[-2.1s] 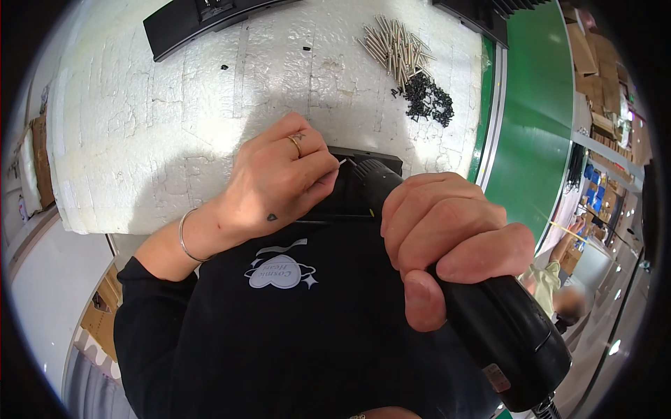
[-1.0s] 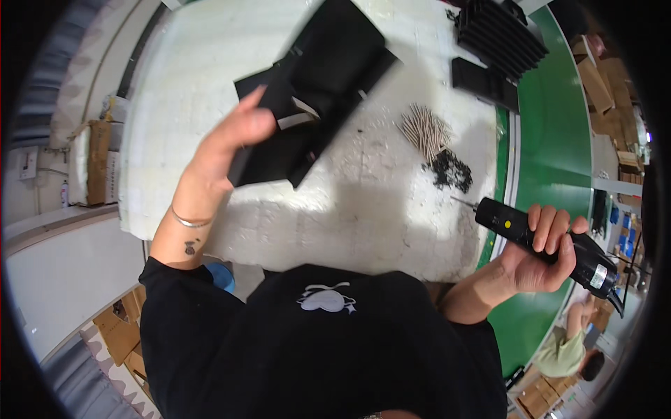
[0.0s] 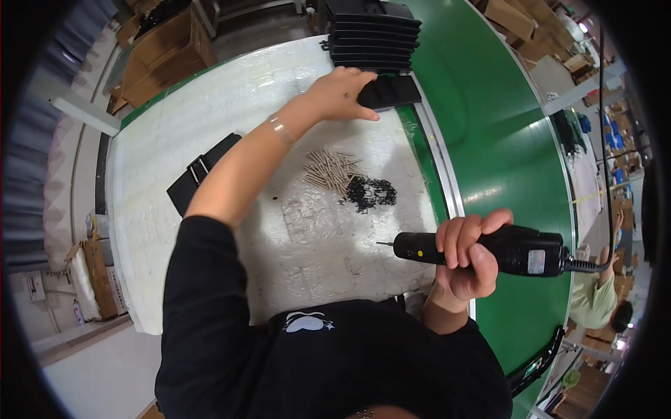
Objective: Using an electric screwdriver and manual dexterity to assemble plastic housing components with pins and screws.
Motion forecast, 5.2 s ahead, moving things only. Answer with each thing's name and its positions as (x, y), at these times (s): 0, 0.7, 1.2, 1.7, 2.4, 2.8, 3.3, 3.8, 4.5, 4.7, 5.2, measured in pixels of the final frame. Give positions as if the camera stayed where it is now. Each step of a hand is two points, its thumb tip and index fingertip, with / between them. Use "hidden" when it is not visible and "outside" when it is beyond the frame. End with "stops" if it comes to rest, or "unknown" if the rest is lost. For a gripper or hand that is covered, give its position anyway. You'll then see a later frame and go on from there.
black electric screwdriver: (482, 249) (452, 201) (438, 193) (463, 217) (464, 254) (455, 281) (461, 264) (437, 273) (362, 295) (357, 295) (327, 295)
black plastic housing: (383, 92) (314, 269) (315, 280) stops
left hand: (371, 117)/(370, 79) (297, 293)/(307, 254) (330, 233)/(329, 219) (349, 199)/(353, 195) (347, 200)/(360, 204) (352, 206)/(364, 208) (319, 186)/(321, 179) (307, 195)/(304, 192) (297, 275)/(300, 266) (296, 279)/(299, 266) (301, 287)/(303, 270)
right hand: (478, 248)/(490, 220) (453, 186)/(458, 163) (418, 173)/(430, 151) (485, 207)/(497, 170) (498, 277)/(517, 243) (467, 314)/(502, 290) (479, 285)/(506, 260) (457, 302)/(480, 274) (354, 332)/(370, 300) (350, 330)/(366, 297) (306, 322)/(325, 291)

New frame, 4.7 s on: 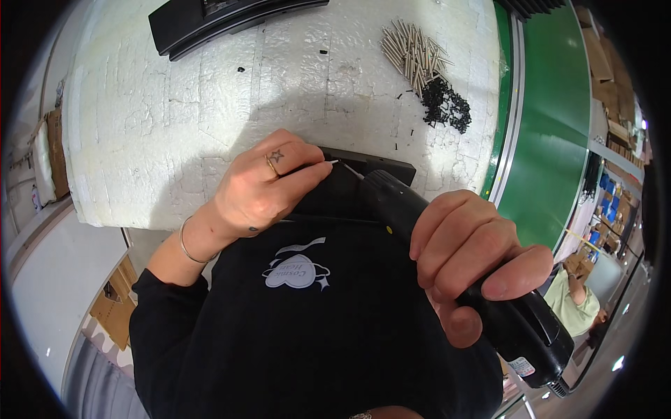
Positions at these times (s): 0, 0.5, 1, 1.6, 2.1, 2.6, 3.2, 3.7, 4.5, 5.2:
black electric screwdriver: (474, 273) (468, 281) (450, 305) (519, 219) (524, 233) (534, 266) (530, 271) (531, 286) (545, 271) (498, 281)
silver metal pin: (333, 162) (333, 165) (332, 168) hidden hidden hidden hidden hidden (335, 184) (335, 184)
left hand: (307, 178)/(323, 164) (313, 193)/(328, 171) (326, 193)/(328, 183) (338, 193)/(338, 177) (376, 154)/(388, 145) (383, 160)/(399, 152) (378, 161)/(392, 154) (372, 173)/(387, 170) (374, 39)/(375, 34) (334, 167)/(344, 158)
right hand: (440, 320)/(496, 288) (393, 309)/(466, 273) (361, 284)/(432, 264) (506, 209)/(541, 182) (516, 234)/(550, 205) (537, 304)/(568, 283) (526, 306)/(566, 285) (516, 329)/(560, 312) (551, 295)/(580, 275) (462, 303)/(521, 281)

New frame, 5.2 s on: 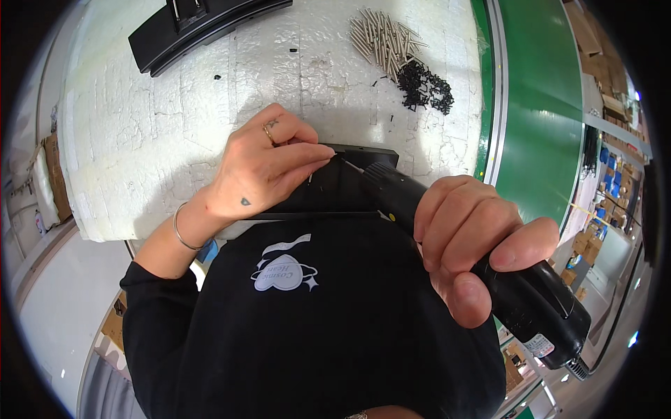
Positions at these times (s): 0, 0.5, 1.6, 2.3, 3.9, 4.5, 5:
black electric screwdriver: (484, 260) (480, 249) (484, 246) (551, 212) (561, 257) (535, 159) (551, 244)
black plastic housing: (327, 183) (327, 183) (329, 183) (175, 9) (206, 12) stops
silver metal pin: (338, 154) (341, 154) (345, 158) hidden outside stops
left hand: (317, 163)/(324, 152) (320, 162)/(325, 153) (322, 188)/(332, 170) unknown
right hand: (448, 286)/(510, 257) (445, 273)/(510, 242) (452, 269)/(512, 238) (562, 208)/(577, 187) outside/(402, 401) (532, 135)/(542, 107) (569, 283)/(595, 239)

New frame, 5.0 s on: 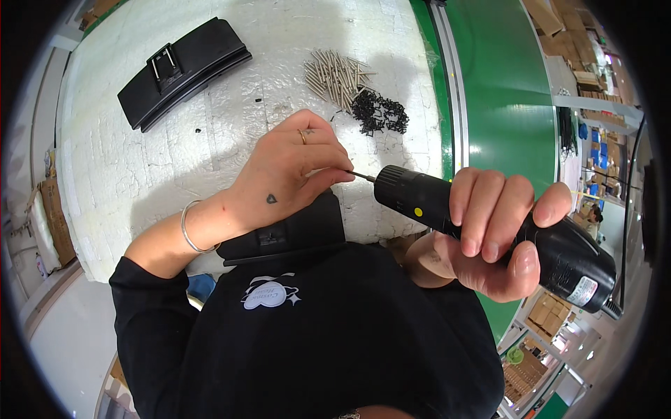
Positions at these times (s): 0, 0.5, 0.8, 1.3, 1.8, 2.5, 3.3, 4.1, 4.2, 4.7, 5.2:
black electric screwdriver: (495, 230) (489, 248) (501, 219) (483, 241) (350, 279) (306, 272) (282, 290) (453, 152) (441, 134) (474, 186) (457, 229)
silver metal pin: hidden hidden hidden (326, 118) (257, 212) (254, 213) (261, 215) (254, 223) stops
left hand: (345, 178)/(348, 169) (341, 192)/(356, 173) (313, 107)/(323, 91) (301, 125)/(305, 113) (248, 224)/(246, 217) (250, 224)/(246, 219) (266, 235)/(260, 231) (288, 179)/(282, 170) (299, 170)/(296, 161) (334, 149)/(334, 134) (331, 157)/(333, 144)
right hand: (525, 263)/(543, 214) (505, 296)/(538, 257) (518, 232)/(548, 190) (508, 276)/(535, 236) (329, 333)/(362, 302) (296, 326)/(320, 289) (245, 311)/(260, 292) (438, 133)/(468, 95) (419, 114)/(446, 82) (512, 205)/(530, 162) (441, 264)/(492, 225)

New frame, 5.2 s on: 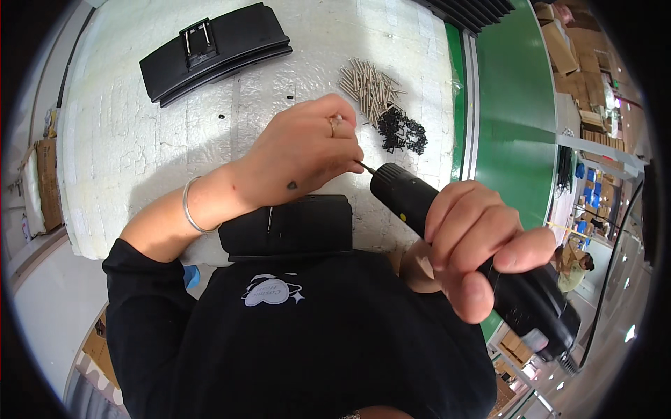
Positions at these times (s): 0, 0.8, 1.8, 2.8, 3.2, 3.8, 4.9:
black electric screwdriver: (482, 253) (500, 252) (450, 286) (384, 292) (354, 308) (334, 316) (508, 261)
black plastic housing: (286, 227) (286, 227) (286, 227) (286, 227) (286, 227) (286, 227) (210, 34)
silver metal pin: (269, 219) (269, 219) (269, 219) hidden hidden hidden (184, 37)
silver metal pin: hidden hidden hidden (290, 207) (291, 207) (289, 209) (201, 26)
left hand: (354, 166)/(359, 154) (356, 96)/(356, 100) (280, 188)/(280, 182) (277, 220)/(278, 211) (280, 222)/(281, 216) (286, 226)/(275, 229) (204, 94)/(206, 4)
right hand: (465, 281)/(511, 253) (498, 261)/(531, 234) (450, 322)/(492, 297) (356, 324)/(398, 298) (313, 330)/(354, 314) (283, 310)/(315, 294) (517, 260)/(533, 237)

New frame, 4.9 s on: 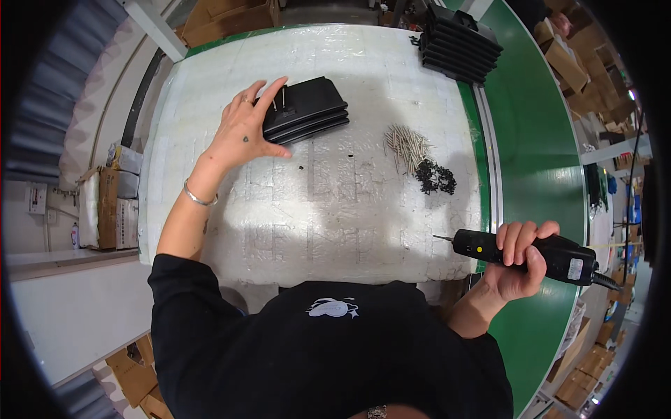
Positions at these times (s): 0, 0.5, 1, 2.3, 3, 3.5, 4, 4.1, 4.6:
black electric screwdriver: (526, 255) (468, 224) (490, 310) (524, 224) (532, 254) (497, 168) (503, 188) (508, 196) (508, 215)
black plastic housing: (463, 28) hidden hidden (467, 22) (430, 130) (377, 242) stops
left hand: (287, 150)/(287, 81) (273, 113)/(291, 92) (388, 138)/(422, 124) (449, 39)/(440, 10) (436, 48)/(434, 5) (345, 270)/(364, 210) (402, 191)/(404, 178) (405, 193)/(407, 183) (407, 203)/(412, 194)
right hand: (534, 250)/(544, 229) (444, 231)/(452, 211) (466, 318)/(478, 308) (507, 229)/(516, 206) (538, 255)/(551, 233) (485, 152)/(494, 137) (502, 177)/(517, 150) (515, 190)/(530, 158) (513, 238)/(534, 210)

